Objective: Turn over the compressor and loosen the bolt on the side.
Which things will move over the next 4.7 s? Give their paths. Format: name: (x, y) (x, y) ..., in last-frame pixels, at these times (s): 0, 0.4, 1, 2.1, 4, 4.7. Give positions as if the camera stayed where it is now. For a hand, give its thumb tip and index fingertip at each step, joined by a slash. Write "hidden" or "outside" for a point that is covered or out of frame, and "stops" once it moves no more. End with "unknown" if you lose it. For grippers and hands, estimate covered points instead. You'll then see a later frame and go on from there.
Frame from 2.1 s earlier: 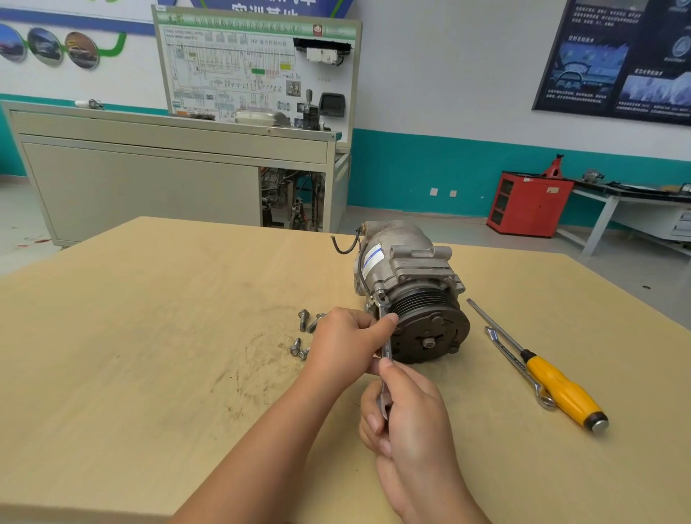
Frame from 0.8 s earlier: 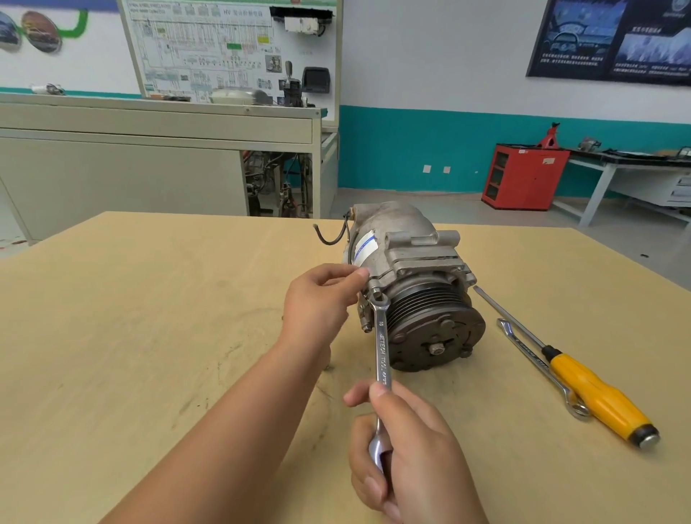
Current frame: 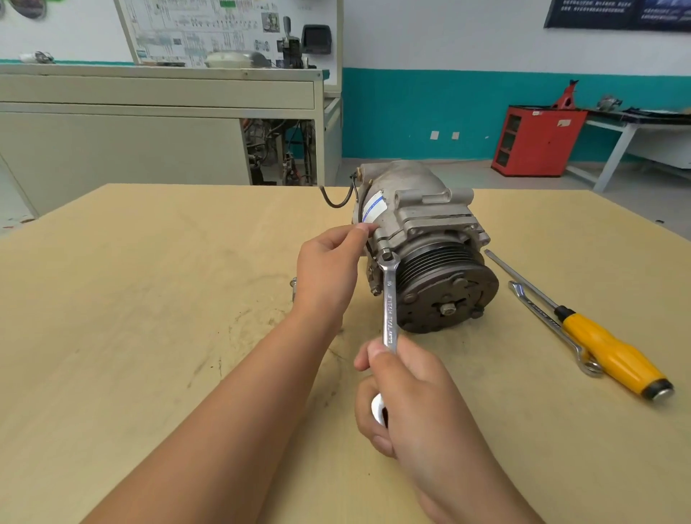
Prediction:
silver double open-end wrench: (390, 330) (402, 306) (411, 345) (429, 326) hidden (427, 338)
right hand: (374, 346)/(362, 368) (385, 317)/(364, 342) (398, 357)/(378, 388) (446, 329)/(436, 341) unknown

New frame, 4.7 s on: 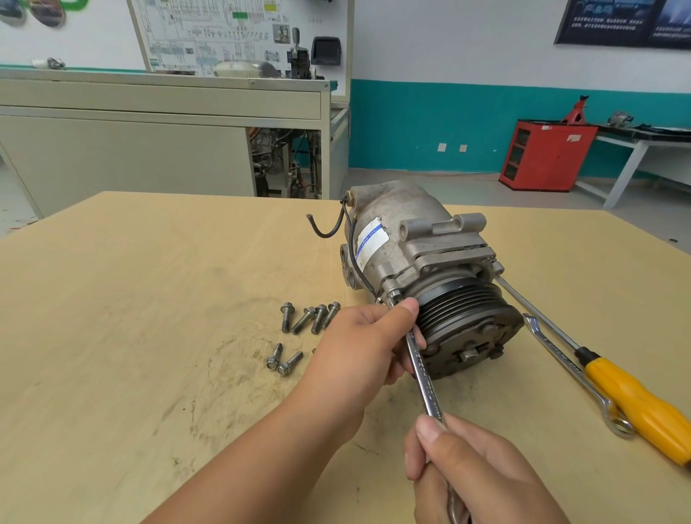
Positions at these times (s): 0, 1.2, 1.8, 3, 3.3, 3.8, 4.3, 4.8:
silver double open-end wrench: (429, 397) (423, 392) (440, 391) (433, 396) (434, 399) (428, 397) (456, 392) (442, 394)
left hand: (418, 297)/(426, 350) (436, 308)/(409, 361) (427, 303)/(414, 376) (412, 298)/(403, 355) (415, 299)/(403, 360) (416, 296)/(391, 360) (426, 298)/(385, 363) (405, 291)/(389, 342)
right hand: (400, 445)/(434, 523) (400, 394)/(399, 438) (423, 369)/(426, 394) (416, 401)/(397, 402) (410, 421)/(392, 443) (404, 412)/(395, 403) (443, 405)/(422, 398) (439, 407)/(409, 385)

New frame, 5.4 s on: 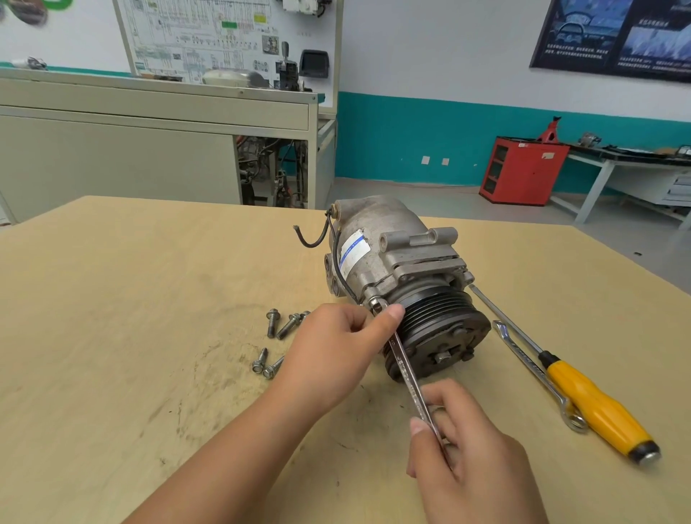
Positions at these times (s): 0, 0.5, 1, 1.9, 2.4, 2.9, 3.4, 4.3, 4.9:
silver double open-end wrench: (413, 390) (427, 385) (432, 382) (404, 394) (420, 393) (436, 383) (398, 399) (418, 387) (428, 384)
left hand: (401, 300)/(360, 346) (375, 319)/(379, 351) (389, 301)/(378, 352) (382, 299)/(373, 348) (384, 300)/(371, 345) (394, 296)/(376, 361) (375, 312)/(369, 338) (380, 301)/(376, 351) (402, 295)/(374, 350)
right hand: (398, 421)/(401, 422) (417, 399)/(419, 401) (420, 415)/(422, 420) (394, 429)/(385, 423) (415, 409)/(398, 437) (413, 430)/(398, 410) (380, 419)/(370, 423) (411, 398)/(417, 418) (413, 440)/(426, 435)

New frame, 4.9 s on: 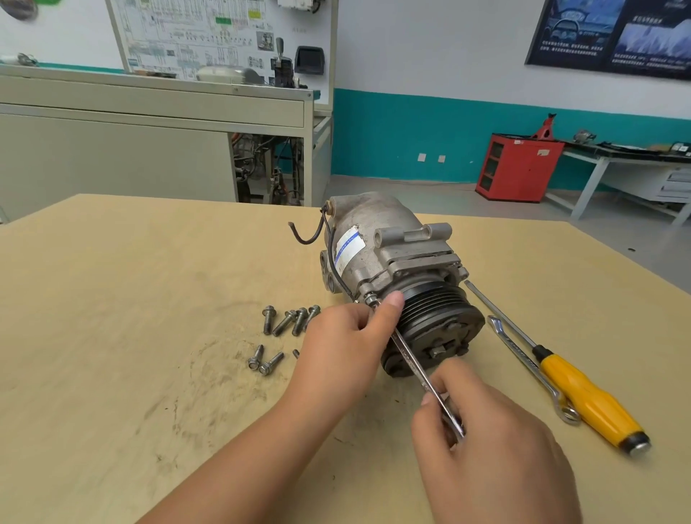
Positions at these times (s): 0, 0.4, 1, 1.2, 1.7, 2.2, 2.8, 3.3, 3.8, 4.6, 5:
silver double open-end wrench: (423, 378) (414, 387) (406, 390) (407, 387) (428, 388) (426, 390) (402, 399) (400, 396) (410, 391) (422, 392) (411, 398)
left hand: (397, 290)/(370, 345) (387, 291)/(372, 343) (388, 295)/(369, 351) (402, 303)/(366, 354) (387, 306)/(390, 351) (394, 305)/(386, 352) (387, 308)/(397, 339) (391, 306)/(397, 349) (385, 298)/(386, 354) (389, 305)/(385, 346) (387, 312)/(377, 340)
right hand: (408, 433)/(421, 428) (417, 392)/(397, 355) (387, 419)/(369, 425) (398, 399)/(370, 402) (423, 396)/(384, 400) (433, 419)/(418, 423) (407, 409)/(366, 410) (396, 419)/(377, 417) (411, 411)/(396, 410) (429, 398)/(400, 396) (411, 378)/(374, 398)

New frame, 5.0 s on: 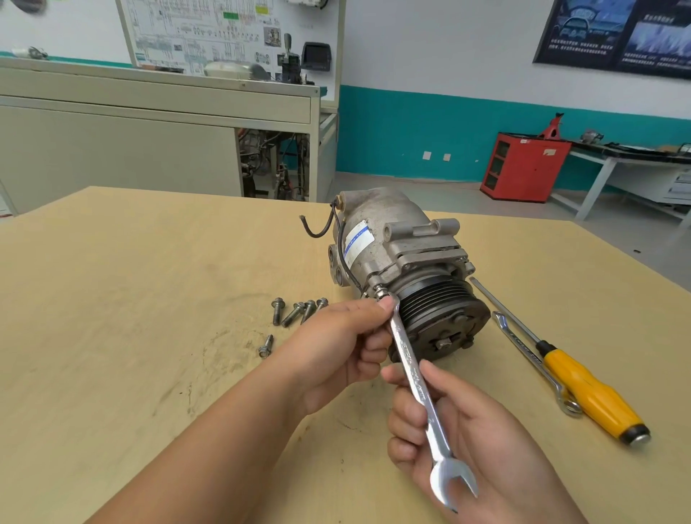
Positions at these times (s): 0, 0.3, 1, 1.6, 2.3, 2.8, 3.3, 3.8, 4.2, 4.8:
silver double open-end wrench: (418, 385) (413, 385) (411, 382) (434, 374) (413, 387) (426, 377) (409, 388) (425, 380) (434, 376) (444, 361)
left hand: (395, 304)/(386, 330) (397, 300)/(383, 333) (400, 291)/(374, 353) (389, 299)/(394, 343) (397, 301)/(393, 329) (395, 300)/(389, 333) (398, 301)/(380, 334) (402, 285)/(378, 341) (380, 303)/(382, 332) (375, 302)/(388, 331)
right hand: (419, 365)/(384, 383) (431, 386)/(388, 386) (410, 380)/(395, 400) (457, 377)/(396, 370) (407, 383)/(404, 391) (434, 359)/(398, 368) (424, 376)/(399, 391) (443, 388)/(420, 395) (466, 368)/(407, 363) (450, 352)/(431, 352)

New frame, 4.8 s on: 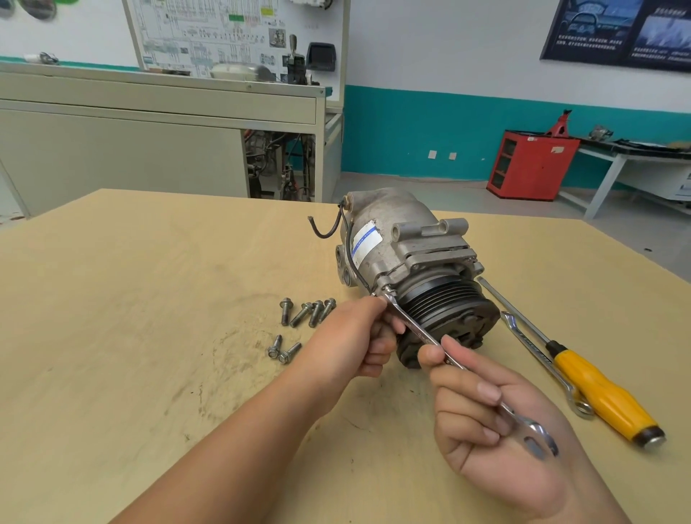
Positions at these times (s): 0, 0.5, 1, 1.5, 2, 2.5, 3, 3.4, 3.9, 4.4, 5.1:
silver double open-end wrench: (455, 362) (462, 365) (458, 367) (459, 360) (450, 379) (425, 387) (419, 386) (444, 381) (449, 374) (443, 384) (430, 386)
left hand: (384, 302)/(398, 332) (376, 314)/(398, 339) (381, 314)/(383, 335) (386, 315)/(397, 337) (414, 301)/(411, 345) (409, 304)/(421, 333) (419, 302)/(412, 342) (410, 304)/(410, 352) (409, 304)/(405, 342) (412, 301)/(414, 337) (411, 306)/(390, 338)
right hand: (462, 353)/(442, 353) (490, 369)/(437, 346) (465, 365)/(411, 346) (473, 352)/(447, 348) (436, 357)/(420, 375) (436, 373)/(388, 370) (412, 369)/(404, 393) (423, 371)/(420, 388) (444, 351)/(419, 362) (420, 348)/(401, 364) (441, 363)/(409, 373)

